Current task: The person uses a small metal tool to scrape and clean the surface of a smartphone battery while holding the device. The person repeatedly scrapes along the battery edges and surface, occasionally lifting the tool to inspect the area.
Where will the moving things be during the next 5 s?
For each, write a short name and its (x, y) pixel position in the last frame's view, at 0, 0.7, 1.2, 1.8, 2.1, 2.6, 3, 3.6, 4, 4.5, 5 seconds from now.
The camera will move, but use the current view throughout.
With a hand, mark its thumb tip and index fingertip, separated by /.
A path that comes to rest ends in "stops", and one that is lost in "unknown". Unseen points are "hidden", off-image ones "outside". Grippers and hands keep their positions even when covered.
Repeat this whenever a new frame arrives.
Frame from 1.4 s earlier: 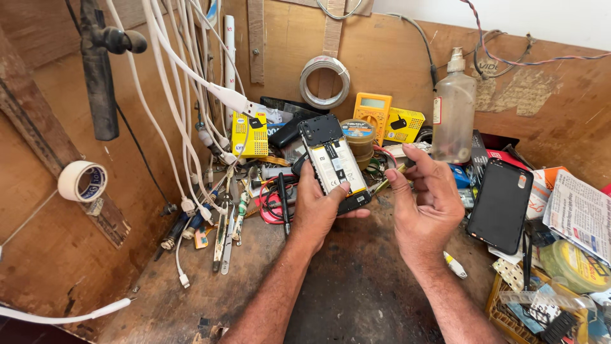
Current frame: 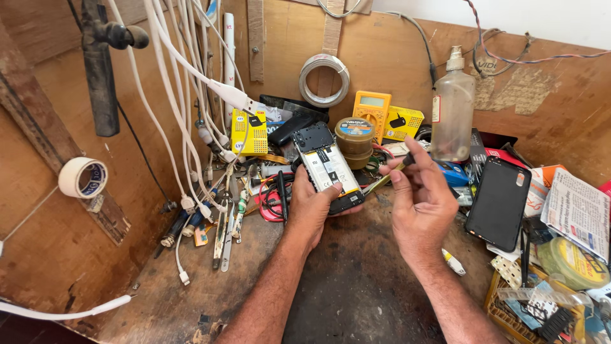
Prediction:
small screwdriver tool: (390, 175) (393, 172) (398, 172) (382, 179) (379, 181) (372, 182) stops
right hand: (391, 172)/(407, 142) (389, 175)/(414, 138) (397, 175)/(427, 137) (377, 181)/(401, 151) (375, 183)/(396, 153) (361, 189)/(376, 165) (362, 190)/(375, 156) (364, 186)/(374, 154) (363, 185)/(378, 154) (367, 178)/(381, 148) (371, 182)/(380, 151)

